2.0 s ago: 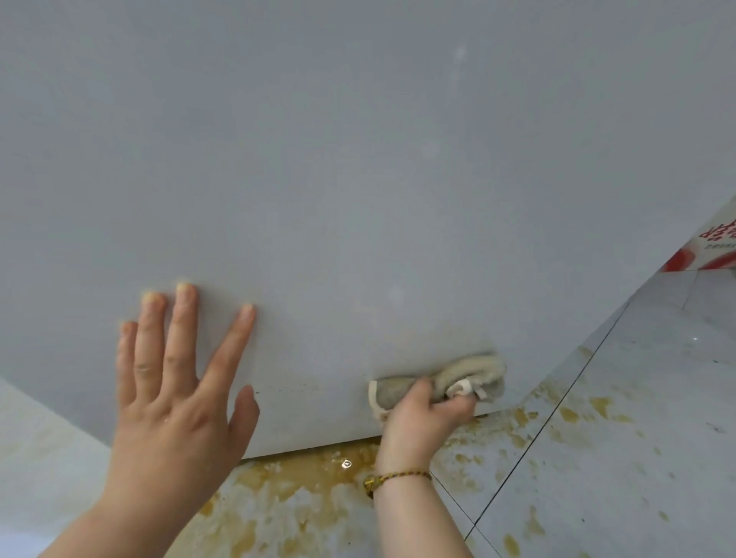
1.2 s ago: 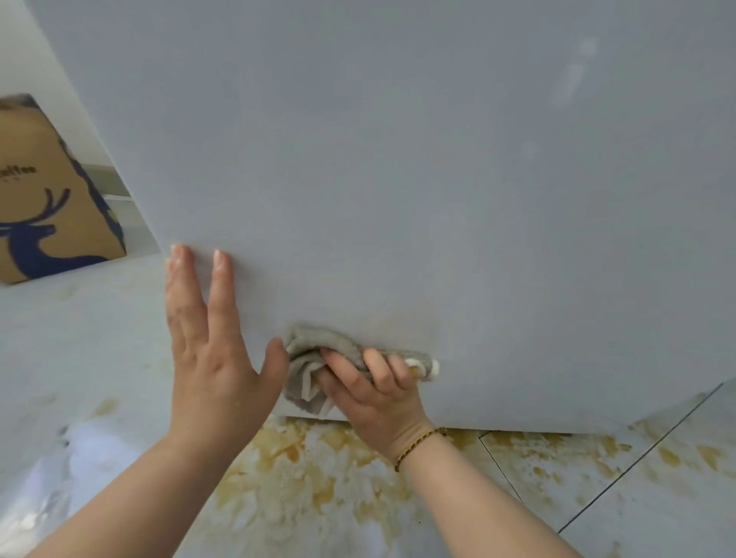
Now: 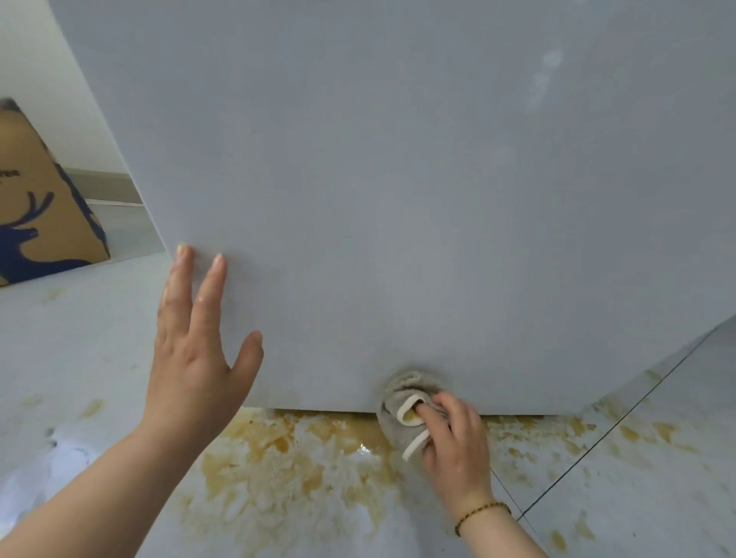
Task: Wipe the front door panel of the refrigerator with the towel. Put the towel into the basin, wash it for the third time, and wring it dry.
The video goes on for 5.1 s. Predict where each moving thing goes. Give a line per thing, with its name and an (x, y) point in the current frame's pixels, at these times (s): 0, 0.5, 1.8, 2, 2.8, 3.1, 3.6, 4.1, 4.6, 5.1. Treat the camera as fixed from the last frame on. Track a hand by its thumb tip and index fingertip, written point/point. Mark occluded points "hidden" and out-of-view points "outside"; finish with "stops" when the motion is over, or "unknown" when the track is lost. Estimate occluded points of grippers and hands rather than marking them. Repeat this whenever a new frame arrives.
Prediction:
grey and yellow towel: (411, 412) (427, 176) (630, 423) (530, 414) (340, 443) (390, 401) (268, 179) (131, 284) hidden hidden
left hand: (248, 333)/(216, 253) (152, 240)/(161, 208) (337, 344)/(341, 291) (337, 344)/(347, 292) (250, 341)/(250, 280) (230, 304)/(210, 238) (115, 220)/(151, 188) outside unknown
right hand: (424, 423)/(415, 399) (410, 212)/(403, 182) (636, 432)/(653, 410) (552, 415)/(572, 406) (356, 442)/(347, 412) (381, 385)/(375, 382) (270, 195)/(260, 143) (120, 279)/(69, 263) unknown

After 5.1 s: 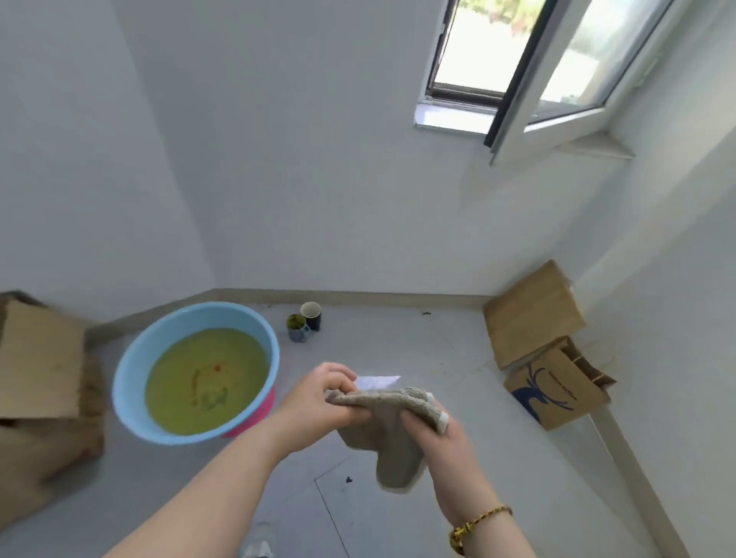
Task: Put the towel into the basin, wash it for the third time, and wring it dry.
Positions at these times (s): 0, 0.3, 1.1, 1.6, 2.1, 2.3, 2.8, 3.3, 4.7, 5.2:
grey and yellow towel: (391, 428) (240, 416) (184, 383) (202, 392) (193, 355) (184, 358) (200, 380) (205, 385) (189, 348) (196, 377)
left hand: (372, 412)/(362, 407) (213, 386)/(227, 384) (171, 370)/(162, 370) (185, 369)/(176, 381) (177, 337)/(190, 342) (173, 340)/(187, 346) (187, 352)/(190, 361) (193, 358)/(191, 366) (162, 332)/(185, 331) (205, 366)/(210, 364)
right hand: (395, 416)/(388, 407) (261, 370)/(246, 374) (189, 369)/(198, 360) (207, 376)/(215, 370) (191, 335)/(188, 345) (179, 346)/(178, 357) (202, 358)/(205, 362) (206, 367)/(207, 365) (186, 372)/(200, 333) (197, 348)/(196, 350)

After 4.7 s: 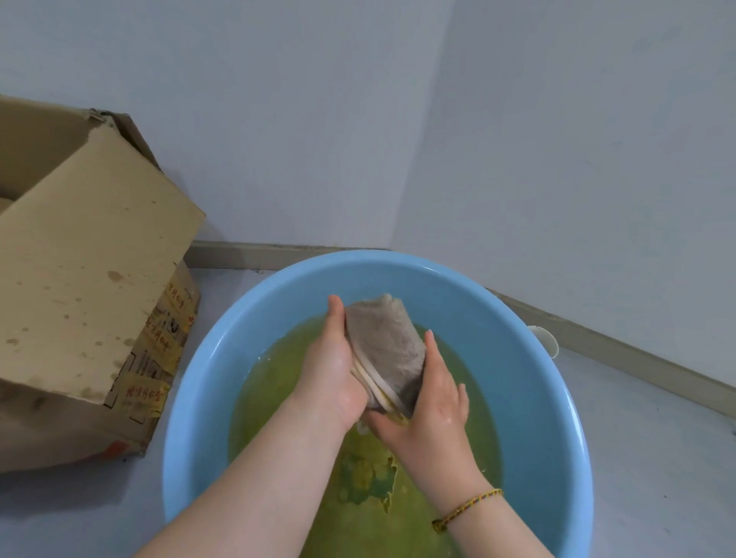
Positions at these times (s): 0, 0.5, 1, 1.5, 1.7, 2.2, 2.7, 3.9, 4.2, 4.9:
grey and yellow towel: (385, 351) (395, 450) (430, 417) (376, 394) (374, 395) (380, 413) (370, 463) (421, 393) (428, 369) hidden
left hand: (343, 285)/(389, 306) (447, 442)/(439, 427) (429, 427)/(414, 398) (389, 348)/(393, 366) (394, 351)/(389, 350) (392, 331)/(383, 370) (423, 474)/(423, 436) (408, 375)/(429, 323) (423, 359)/(387, 295) unknown
right hand: (357, 406)/(420, 323) (409, 362)/(407, 366) (432, 432)/(434, 430) (413, 395)/(399, 390) (393, 405)/(382, 399) (343, 466)/(364, 455) (414, 386)/(411, 410) (397, 413)/(415, 412) (408, 398)/(424, 383) unknown

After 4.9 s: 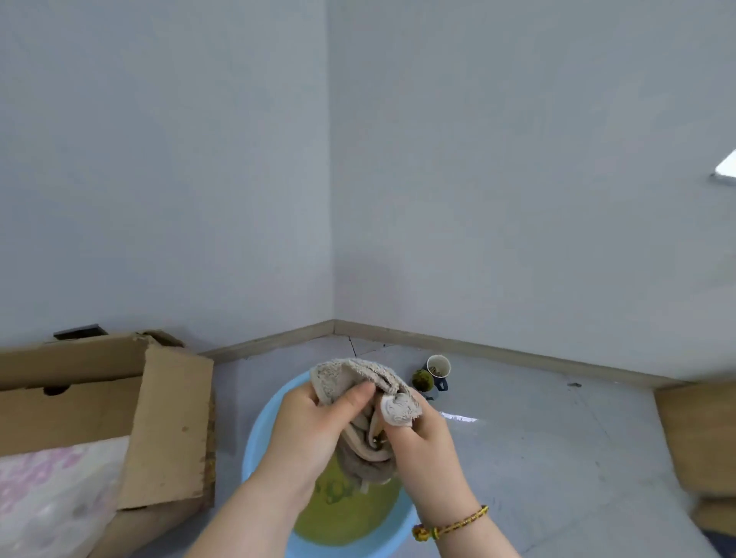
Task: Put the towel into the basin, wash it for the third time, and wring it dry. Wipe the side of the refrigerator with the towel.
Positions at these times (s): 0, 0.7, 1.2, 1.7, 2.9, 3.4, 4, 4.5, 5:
left hand: (371, 382)/(377, 384) outside unknown

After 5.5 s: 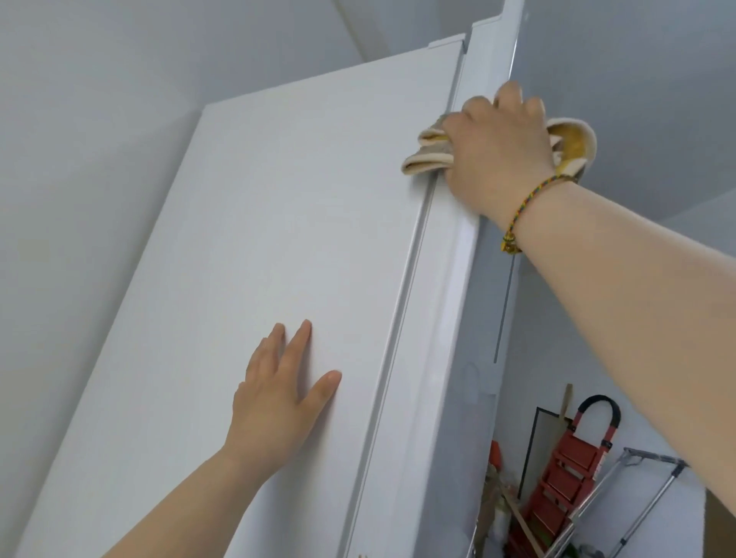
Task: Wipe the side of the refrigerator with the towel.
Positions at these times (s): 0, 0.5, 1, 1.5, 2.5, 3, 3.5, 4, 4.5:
grey and yellow towel: (500, 147) (451, 436) outside outside outside outside outside outside outside
left hand: (330, 363)/(300, 310) (324, 396)/(295, 343) outside/(265, 501) outside/(265, 520) outside/(245, 535) outside/(236, 536) outside/(239, 541) outside/(241, 549) outside
right hand: (461, 144)/(458, 121) (387, 459)/(392, 426) outside outside outside outside outside outside outside

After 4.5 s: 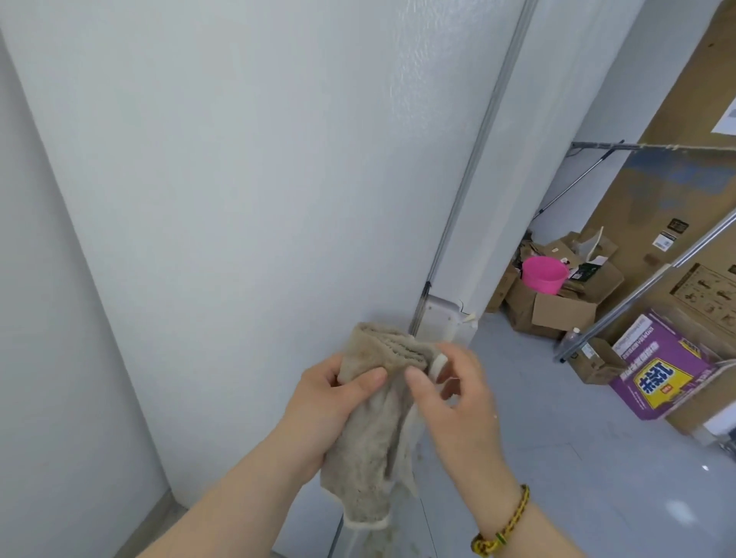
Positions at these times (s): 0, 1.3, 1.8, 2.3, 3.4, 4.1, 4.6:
grey and yellow towel: (375, 416) (442, 326) (433, 353) (432, 377) (413, 412) (405, 398) (394, 432)
left hand: (387, 366)/(388, 365) (438, 315)/(443, 296) (436, 340)/(443, 318) (414, 383)/(429, 357) (395, 422)/(420, 392) (423, 396)/(407, 372) (401, 408)/(393, 412)
right hand: (402, 360)/(416, 352) (482, 362)/(465, 323) (473, 357)/(466, 322) (496, 354)/(452, 320) (489, 355)/(456, 320) (477, 354)/(463, 323) (422, 441)/(426, 410)

